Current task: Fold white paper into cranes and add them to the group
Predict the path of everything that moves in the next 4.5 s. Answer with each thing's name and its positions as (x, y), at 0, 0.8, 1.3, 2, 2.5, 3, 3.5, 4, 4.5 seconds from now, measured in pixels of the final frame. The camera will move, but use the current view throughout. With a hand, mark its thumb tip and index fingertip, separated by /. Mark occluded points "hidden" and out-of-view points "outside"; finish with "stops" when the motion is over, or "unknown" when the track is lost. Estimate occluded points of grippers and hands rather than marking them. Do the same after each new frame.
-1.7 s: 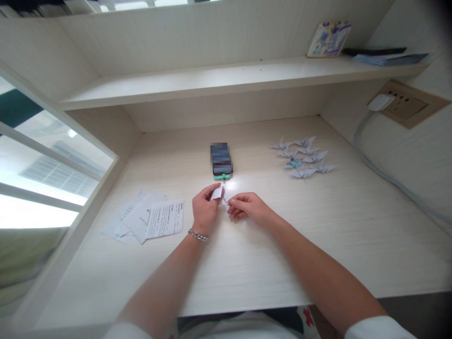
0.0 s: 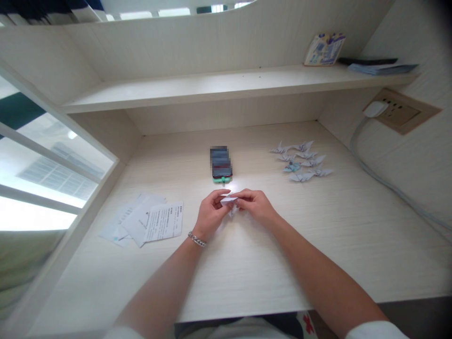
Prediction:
partly folded white paper: (230, 202) (236, 200) (235, 200) (234, 200) (233, 202) (237, 210) (237, 210) (237, 208) (232, 202)
left hand: (234, 205)/(232, 193) (231, 200)/(234, 197) (232, 201)/(232, 199) (232, 201)/(231, 201) (232, 202)/(232, 202) (237, 206)/(234, 208) (237, 206)/(237, 208) (238, 208)/(237, 210) (232, 201)/(233, 201)

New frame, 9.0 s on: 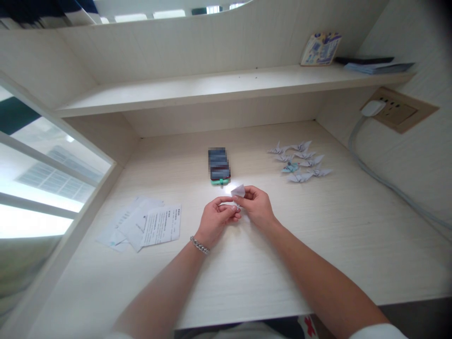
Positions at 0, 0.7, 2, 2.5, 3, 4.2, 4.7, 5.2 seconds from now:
partly folded white paper: (237, 196) (235, 197) (230, 204) (233, 200) (237, 200) (236, 200) stops
left hand: (238, 208)/(235, 200) (238, 211)/(234, 202) (228, 204)/(225, 196) (234, 207)/(233, 210) (232, 207)/(233, 207) (228, 206)/(230, 206) (230, 206)/(231, 208) (226, 202)/(227, 206)
right hand: (235, 197)/(237, 192) (235, 198)/(235, 194) (233, 202)/(238, 200) (233, 202)/(234, 192) (233, 201)/(232, 200) (241, 193)/(242, 195) (235, 203)/(233, 204) (234, 201)/(232, 200)

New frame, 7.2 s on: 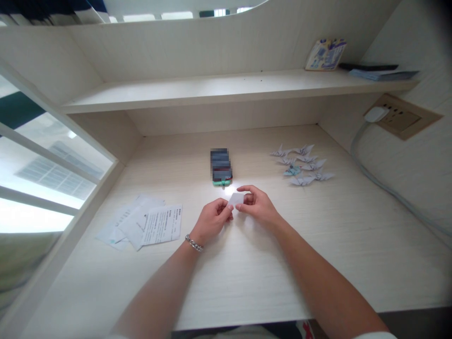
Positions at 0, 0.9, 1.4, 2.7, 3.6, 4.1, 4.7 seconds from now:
partly folded white paper: (236, 201) (232, 204) (230, 198) stops
left hand: (233, 207)/(233, 212) (228, 201)/(226, 202) (229, 203)/(224, 197) (232, 207)/(227, 200) (231, 206)/(228, 201) (228, 203)/(227, 199) (227, 203)/(226, 198)
right hand: (239, 207)/(239, 191) (236, 202)/(236, 203) (237, 200)/(236, 195) (236, 201)/(236, 198) (233, 206)/(231, 200) stops

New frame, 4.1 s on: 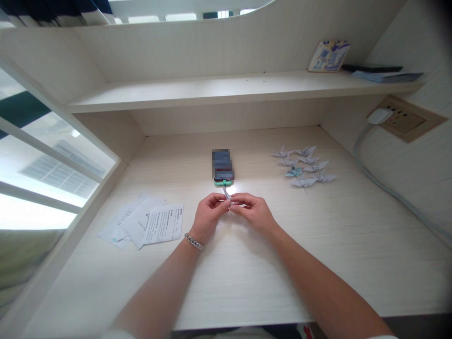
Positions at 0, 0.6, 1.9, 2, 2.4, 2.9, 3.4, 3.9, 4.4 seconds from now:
partly folded white paper: (228, 198) (228, 199) (231, 203) (232, 203) (234, 207) (234, 208) stops
left hand: (229, 204)/(228, 200) (228, 203)/(227, 198) (232, 205)/(230, 201) (231, 204)/(231, 202) (233, 205)/(231, 201) (232, 204)/(232, 199) (232, 203)/(232, 197) (233, 203)/(228, 187) (234, 206)/(233, 195)
right hand: (233, 208)/(230, 202) (235, 204)/(229, 200) (235, 203)/(233, 202) (235, 204)/(233, 201) (235, 203)/(234, 200) (235, 202)/(235, 197) (236, 202)/(235, 196) (236, 201)/(236, 192) (238, 202)/(241, 197)

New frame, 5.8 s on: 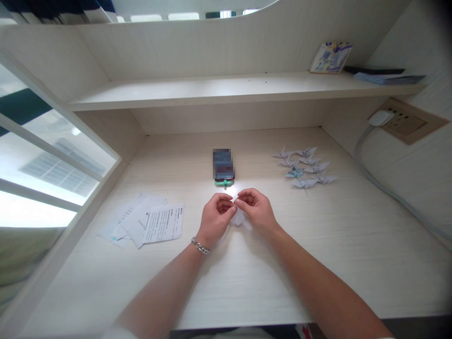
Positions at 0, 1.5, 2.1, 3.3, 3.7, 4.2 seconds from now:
partly folded white paper: (238, 214) (231, 207) (229, 207) (231, 199) stops
right hand: (237, 203)/(239, 196) (231, 212)/(234, 218) (233, 207)/(234, 212) (234, 205)/(234, 203) (236, 203)/(236, 196) (238, 201)/(237, 196)

